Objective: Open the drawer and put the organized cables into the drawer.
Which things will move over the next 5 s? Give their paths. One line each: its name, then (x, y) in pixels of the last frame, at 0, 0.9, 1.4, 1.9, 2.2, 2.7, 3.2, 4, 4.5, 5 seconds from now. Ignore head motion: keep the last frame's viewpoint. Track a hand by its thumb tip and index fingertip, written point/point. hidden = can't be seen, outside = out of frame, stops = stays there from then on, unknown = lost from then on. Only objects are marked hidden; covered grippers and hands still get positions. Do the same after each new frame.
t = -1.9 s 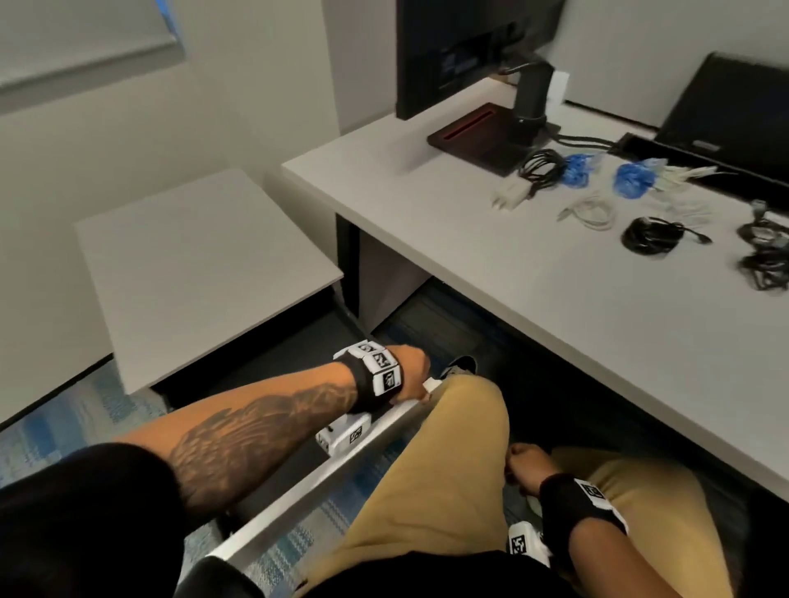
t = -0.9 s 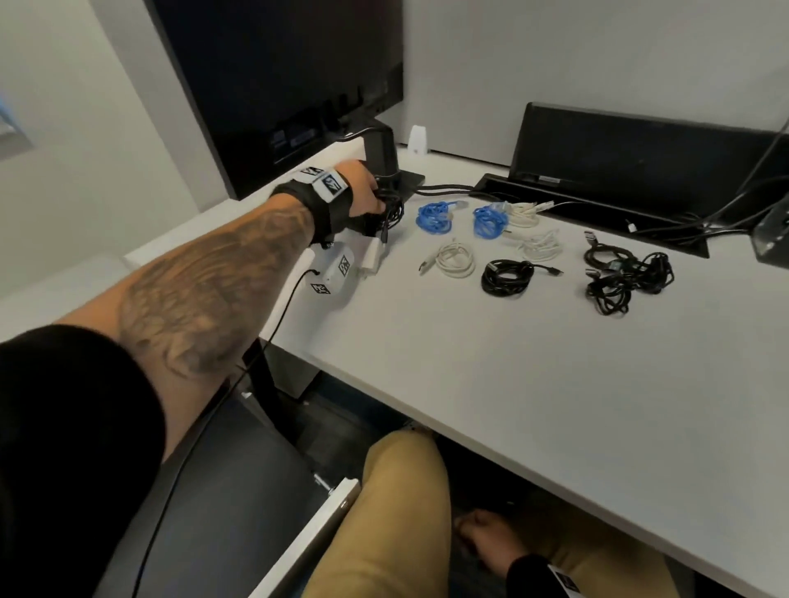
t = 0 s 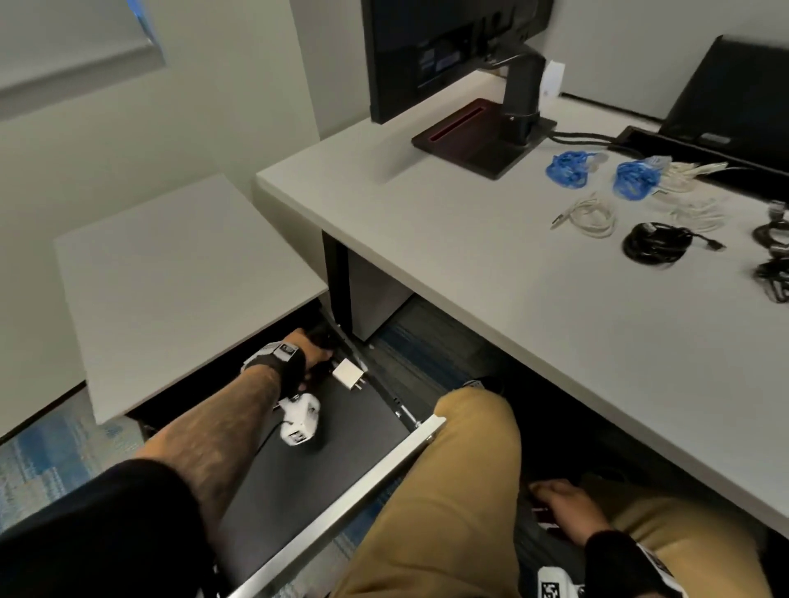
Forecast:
coiled blue cable: (570, 169) (575, 161) (304, 346) (300, 384) stops
coiled white cable: (590, 217) (590, 217) (590, 217) (590, 217) (590, 217) (567, 218) (544, 215) (258, 407) stops
coiled blue cable: (636, 179) (636, 179) (636, 179) (636, 179) (636, 179) (636, 179) (636, 179) (636, 179) (636, 179) (584, 155)
left hand: (329, 356)/(320, 347) (565, 143)/(556, 150) (290, 337)/(288, 327) (322, 336)/(307, 340) (576, 153)/(548, 169) (550, 202)/(531, 201) (533, 197)/(522, 198) (300, 346)/(281, 352) (676, 122)/(629, 148) (568, 146)/(570, 153)
right hand: (535, 494)/(528, 499) (532, 481)/(530, 479) (530, 494)/(527, 502) (532, 490)/(525, 494) (527, 488)/(524, 494) (531, 487)/(531, 493) (527, 484)/(523, 491) (526, 496)/(522, 500) unknown

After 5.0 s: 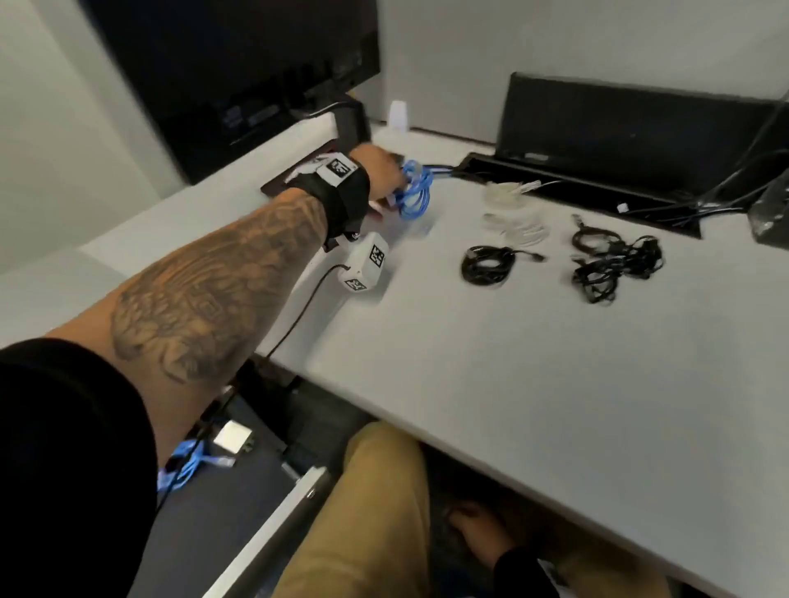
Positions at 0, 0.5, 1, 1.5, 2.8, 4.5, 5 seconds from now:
coiled blue cable: (414, 189) (226, 475) (250, 473) stops
thick coiled black cable: (488, 264) (488, 264) (488, 264) (489, 269) (205, 514) stops
coiled cream cable: (505, 194) (505, 194) (505, 194) (505, 194) (505, 194) (505, 194) (391, 295)
left hand: (399, 182)/(403, 188) (220, 464)/(217, 455) (314, 265)/(294, 287) (494, 259)/(478, 254) (448, 149)/(428, 174) (315, 267)/(301, 284) unknown

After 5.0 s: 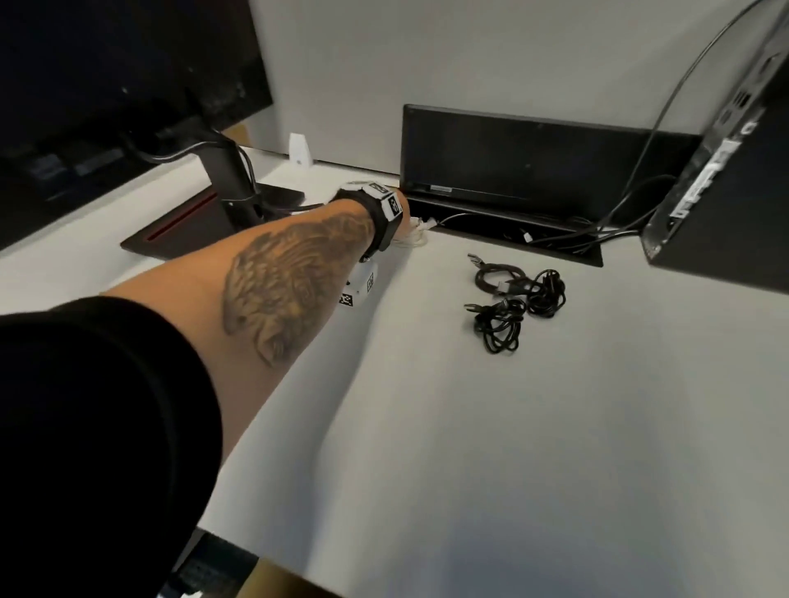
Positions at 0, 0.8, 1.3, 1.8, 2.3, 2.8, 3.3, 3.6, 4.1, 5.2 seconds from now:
coiled cream cable: (264, 375) outside outside stops
loosely bundled black cable: (498, 325) (498, 325) (498, 325) (498, 325) (384, 348) outside hidden hidden hidden hidden
coiled dark gray cable: (501, 279) (501, 279) (501, 279) (501, 279) (501, 279) (501, 279) (501, 279) (501, 279) (456, 256) hidden

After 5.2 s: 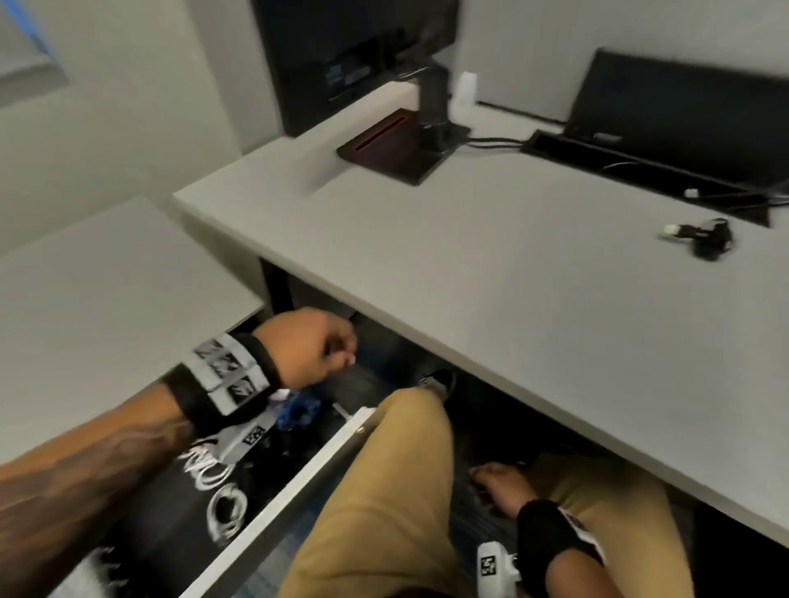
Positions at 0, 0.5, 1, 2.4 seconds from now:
white-fronted drawer with dark interior: (234, 481) (234, 481) (234, 481) (199, 459)
small bundled black cable: (710, 239) (710, 239) (629, 181) hidden
left hand: (352, 363)/(354, 358) outside/(714, 207) (650, 189)/(634, 175) (279, 419)/(282, 365)
right hand: (474, 479)/(473, 485) (509, 472)/(513, 478) (493, 463)/(499, 464) (488, 472)/(485, 478)

